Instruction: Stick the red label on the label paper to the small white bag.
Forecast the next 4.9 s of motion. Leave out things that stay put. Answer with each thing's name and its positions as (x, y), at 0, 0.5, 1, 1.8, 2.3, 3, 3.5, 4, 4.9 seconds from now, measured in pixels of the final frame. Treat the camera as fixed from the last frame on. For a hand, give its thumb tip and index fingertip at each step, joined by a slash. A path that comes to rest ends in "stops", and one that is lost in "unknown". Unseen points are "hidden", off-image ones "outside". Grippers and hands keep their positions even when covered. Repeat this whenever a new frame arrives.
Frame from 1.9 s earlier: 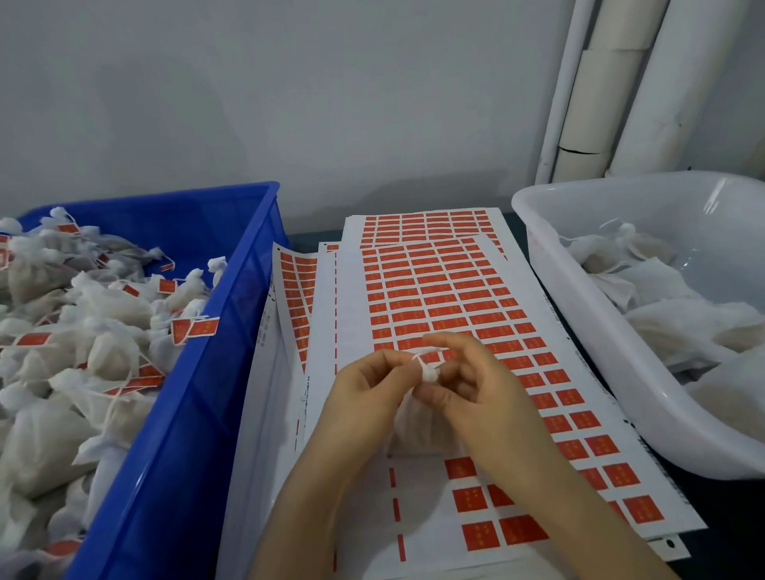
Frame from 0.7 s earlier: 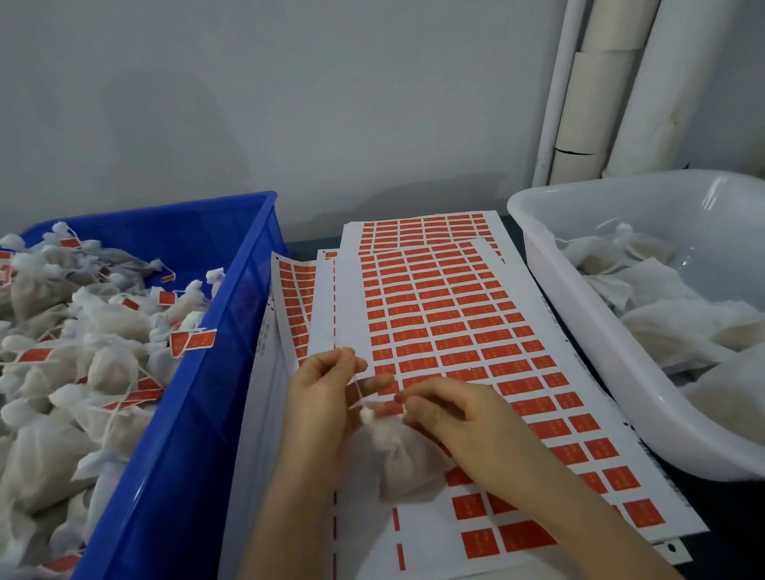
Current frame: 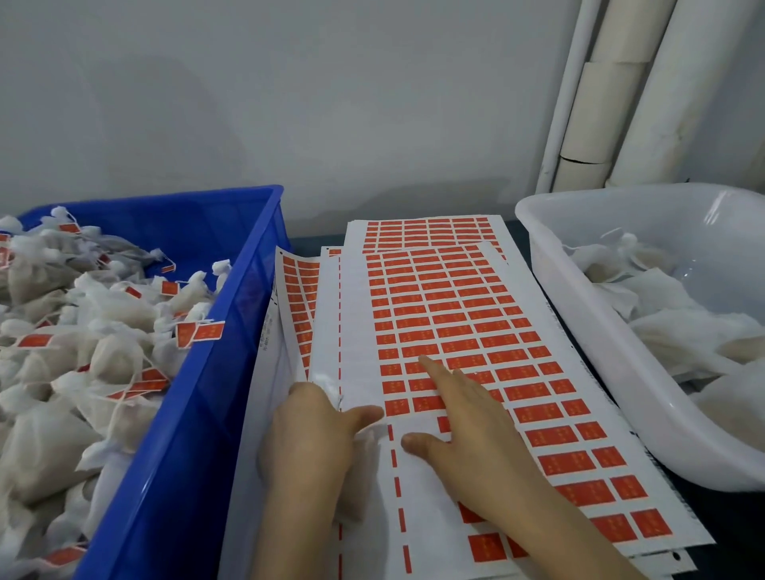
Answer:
small white drawstring bag: (356, 476) (351, 481) (329, 494) (307, 504) (308, 505) (307, 506) (301, 510) (297, 484) (414, 470)
red label: (397, 408) (397, 408) (397, 408) (416, 400) (410, 399) (408, 399) (402, 397) (457, 364) (495, 320)
sheet of red labels: (469, 373) (469, 374) (461, 379) (454, 376) (444, 375) (438, 377) (432, 377) (451, 381) (451, 381)
left hand: (372, 405)/(318, 399) (361, 392)/(301, 375) (386, 394)/(369, 356) (390, 409)/(379, 351) (388, 409)/(376, 354) (390, 411)/(378, 354) (379, 391)/(372, 358) (272, 322)/(302, 351) (421, 361)/(436, 348)
right hand: (392, 427)/(424, 348) (408, 416)/(436, 345) (419, 402)/(431, 337) (406, 419)/(409, 400) (403, 401)/(404, 400) (417, 394)/(419, 397) (408, 394)/(412, 391) (479, 346)/(469, 364) (494, 326)/(510, 313)

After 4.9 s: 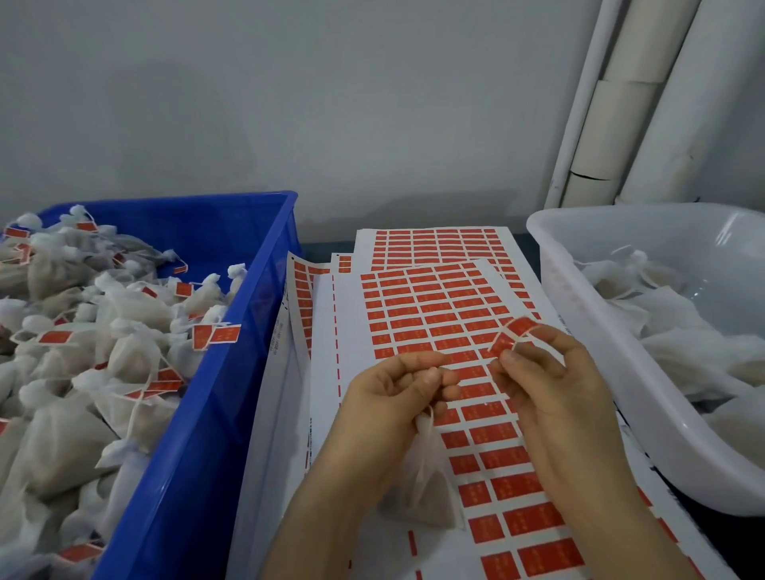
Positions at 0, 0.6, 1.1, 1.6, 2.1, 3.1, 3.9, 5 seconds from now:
small white drawstring bag: (424, 481) (423, 477) (420, 475) (427, 469) (429, 472) (434, 479) (439, 486) (438, 479)
red label: (512, 335) (491, 355) (482, 365) (452, 364) (453, 367) (448, 367) (464, 378) (456, 358)
left hand: (434, 372)/(448, 359) (414, 400)/(438, 381) (422, 372)/(431, 379) (434, 356)/(446, 343) (445, 368)/(463, 348) (454, 365)/(469, 367) (472, 373)/(444, 365) (450, 358)/(459, 356)
right hand: (507, 340)/(523, 327) (491, 355)/(495, 346) (478, 361)/(487, 351) (464, 369)/(468, 336) (457, 373)/(480, 328) (489, 355)/(475, 318) (478, 373)/(483, 373) (474, 363)/(468, 330)

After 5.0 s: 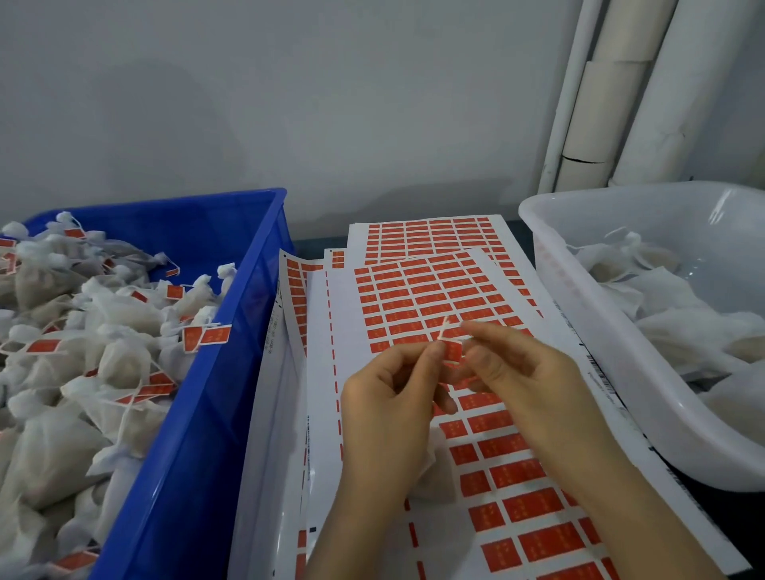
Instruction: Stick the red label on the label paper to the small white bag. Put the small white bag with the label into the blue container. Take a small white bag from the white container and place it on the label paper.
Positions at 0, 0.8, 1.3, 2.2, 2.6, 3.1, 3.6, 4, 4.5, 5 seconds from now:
small white drawstring bag: (436, 470) (449, 479) hidden hidden hidden hidden (45, 394) stops
red label: (449, 348) (444, 358) hidden hidden hidden hidden hidden (146, 382) stops
small white drawstring bag: (690, 341) (690, 341) (690, 341) (690, 341) (674, 358) (647, 316) (506, 329) (413, 369) (414, 373) (448, 400)
left hand: (444, 349)/(454, 346) (446, 358)/(453, 368) unknown
right hand: (467, 352)/(461, 319) (455, 361)/(446, 349) unknown

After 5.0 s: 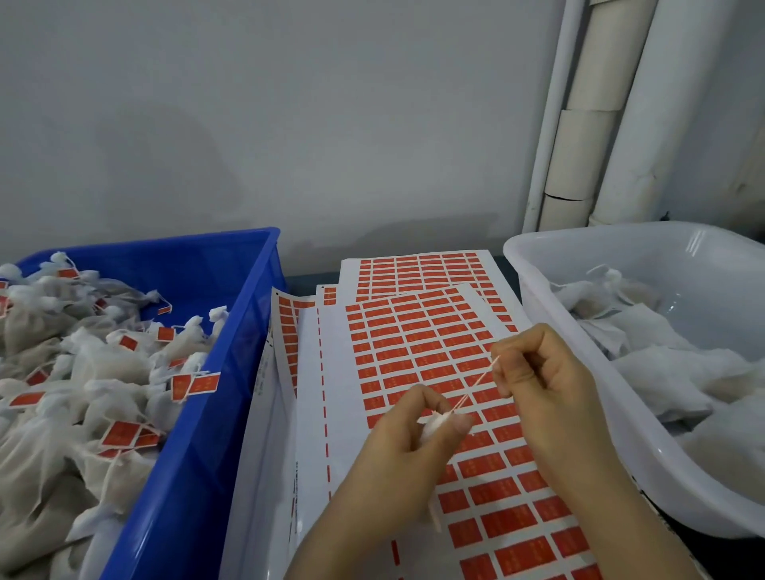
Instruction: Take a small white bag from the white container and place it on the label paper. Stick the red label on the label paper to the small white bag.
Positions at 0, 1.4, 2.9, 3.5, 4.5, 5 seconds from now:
small white drawstring bag: (435, 448) (422, 458) (411, 429) (431, 461) (426, 457) (416, 478)
left hand: (463, 406)/(459, 409) (428, 419)/(430, 453) (395, 404)/(404, 410) (415, 410)/(432, 420) (409, 388)/(417, 385) (419, 397)/(439, 404)
right hand: (505, 346)/(492, 348) (427, 419)/(428, 430) (423, 446)/(406, 425) (419, 405)/(407, 405) (410, 409)/(409, 399) (435, 390)/(427, 400)

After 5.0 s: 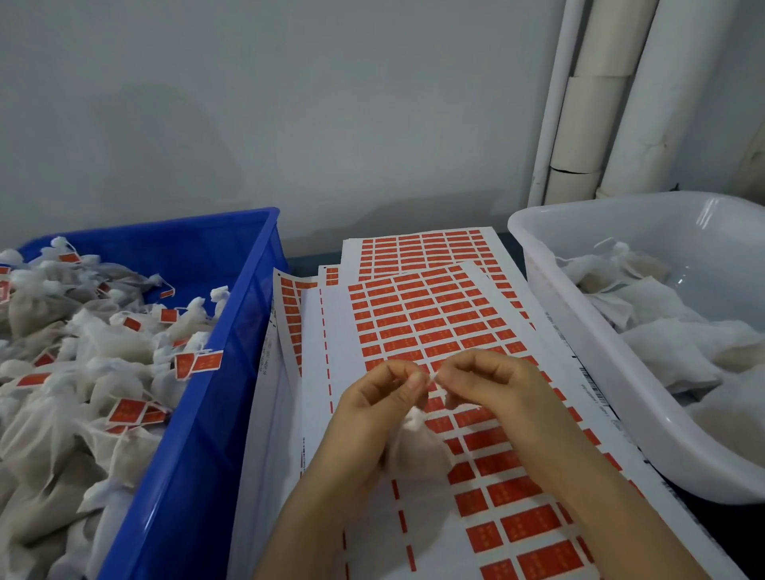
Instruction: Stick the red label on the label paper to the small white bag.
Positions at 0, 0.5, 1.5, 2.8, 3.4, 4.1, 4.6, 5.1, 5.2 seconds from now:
sheet of red labels: (454, 401) (454, 401) (454, 401) (448, 378) (444, 379) (442, 381) (432, 404) stops
small white drawstring bag: (420, 450) (438, 437) (382, 525) (341, 485) (341, 487) (339, 490) (328, 496) (371, 498) (376, 504)
red label: hidden hidden hidden (412, 407) (404, 408) (437, 392) (444, 360) (458, 341) (456, 328)
left hand: (421, 370)/(442, 376) (482, 400)/(483, 420) (420, 408)/(431, 419) (318, 361)/(319, 364) (317, 359)/(322, 359) (316, 359)/(313, 360) (327, 359)/(331, 361) (402, 365)/(424, 361) (414, 369)/(436, 365)
right hand: (437, 363)/(430, 374) (481, 338)/(478, 345) (433, 363)/(437, 378) (378, 419)/(405, 378) (389, 405)/(390, 396) (446, 364)/(445, 377) (459, 344)/(445, 362) (448, 346)/(472, 327) (444, 339)/(476, 308)

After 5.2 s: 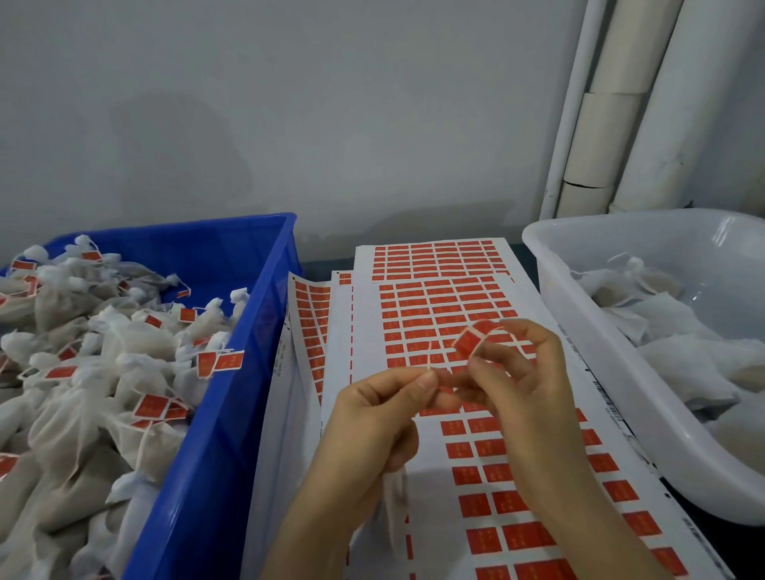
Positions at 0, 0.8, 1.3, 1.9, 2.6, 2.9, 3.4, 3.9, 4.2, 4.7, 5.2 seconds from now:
small white drawstring bag: (394, 508) (408, 522) (420, 497) (420, 499) (423, 500) (427, 498) (425, 500) (428, 516) (427, 514) (427, 510) hidden
red label: (475, 337) (482, 313) (461, 358) (436, 371) (446, 371) (435, 370) (448, 384) (446, 375) (448, 374) (451, 370) (450, 363)
left hand: (435, 376)/(455, 373) (467, 388)/(474, 397) (435, 371)/(449, 361) (432, 369)/(452, 359) (440, 381)/(462, 364) (445, 375)/(457, 371) (451, 382)/(457, 385) (452, 368)/(417, 359) (445, 377)/(449, 383) (456, 385)/(453, 356) (456, 375)/(445, 350)
right hand: (463, 348)/(495, 318) (469, 356)/(518, 287) (479, 357)/(460, 344) (454, 374)/(449, 360) (449, 363)/(457, 362) (449, 362)/(453, 357) (462, 372)/(451, 366) (452, 358)/(454, 373) (461, 361)/(457, 368) (463, 356)/(460, 361) (464, 351)/(455, 354)

